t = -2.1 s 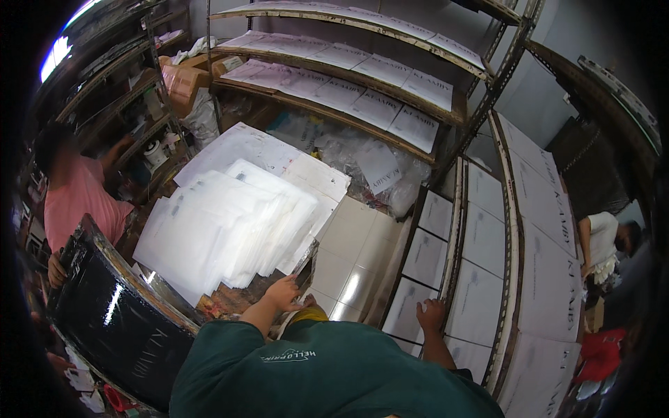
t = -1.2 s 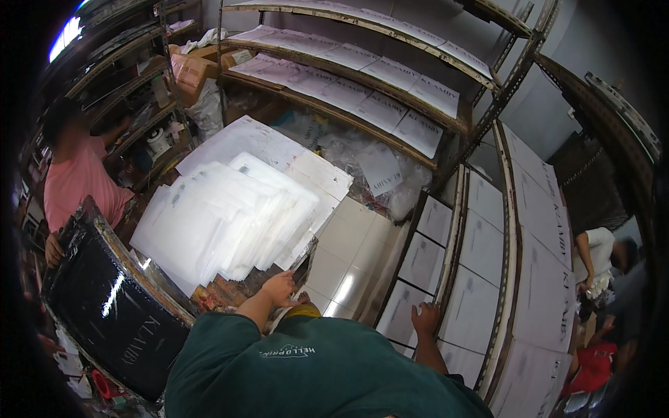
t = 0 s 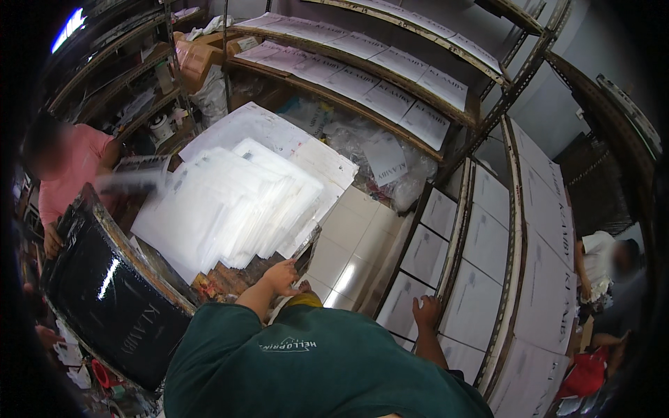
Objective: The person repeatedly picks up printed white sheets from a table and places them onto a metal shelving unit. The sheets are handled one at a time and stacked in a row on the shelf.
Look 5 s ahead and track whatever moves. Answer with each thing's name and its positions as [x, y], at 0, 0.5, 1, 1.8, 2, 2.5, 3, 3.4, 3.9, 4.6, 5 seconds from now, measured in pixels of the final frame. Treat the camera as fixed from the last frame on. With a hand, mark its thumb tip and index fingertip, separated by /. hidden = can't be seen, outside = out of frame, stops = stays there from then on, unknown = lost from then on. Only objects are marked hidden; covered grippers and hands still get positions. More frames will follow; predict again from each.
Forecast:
left hand: [299, 292]/[292, 281] [300, 292]/[293, 281] [298, 293]/[293, 280] [293, 286]/[295, 285] [289, 287]/[294, 285] [287, 290]/[293, 286] [288, 288]/[294, 284] [289, 286]/[295, 282] [299, 275]/[304, 272] [376, 284]/[390, 290] [374, 277]/[404, 282]

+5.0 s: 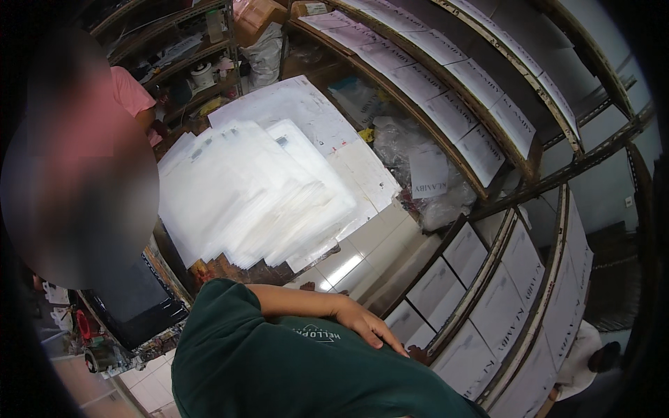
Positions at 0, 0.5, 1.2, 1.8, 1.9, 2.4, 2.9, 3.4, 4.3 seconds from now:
left hand: [376, 351]/[404, 356] [367, 334]/[382, 335] [312, 289]/[314, 280] [315, 287]/[311, 280] stops

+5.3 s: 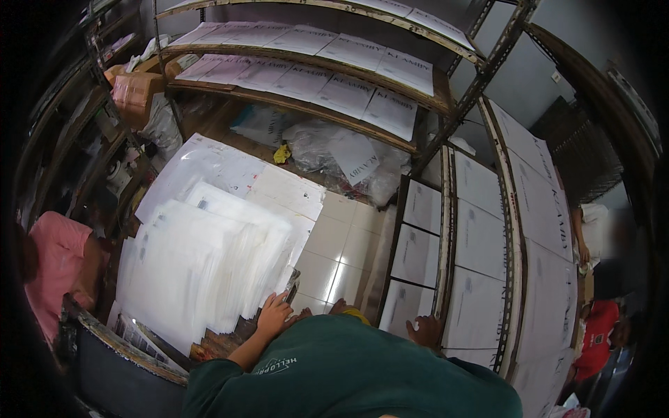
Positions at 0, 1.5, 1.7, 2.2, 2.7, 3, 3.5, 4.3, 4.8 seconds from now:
left hand: [296, 318]/[291, 313] [296, 318]/[292, 314] [295, 316]/[291, 314] [294, 315]/[290, 314] [292, 315]/[290, 313] [288, 317]/[286, 315] [294, 316]/[292, 312] [291, 309]/[283, 300] [290, 316]/[286, 300]
right hand: [409, 325]/[418, 322] [410, 324]/[418, 322] [410, 324]/[419, 323] [410, 323]/[418, 322] [406, 322]/[414, 319] [372, 326]/[374, 321] [386, 264]/[387, 259] [375, 233]/[374, 228] [385, 241]/[387, 239]

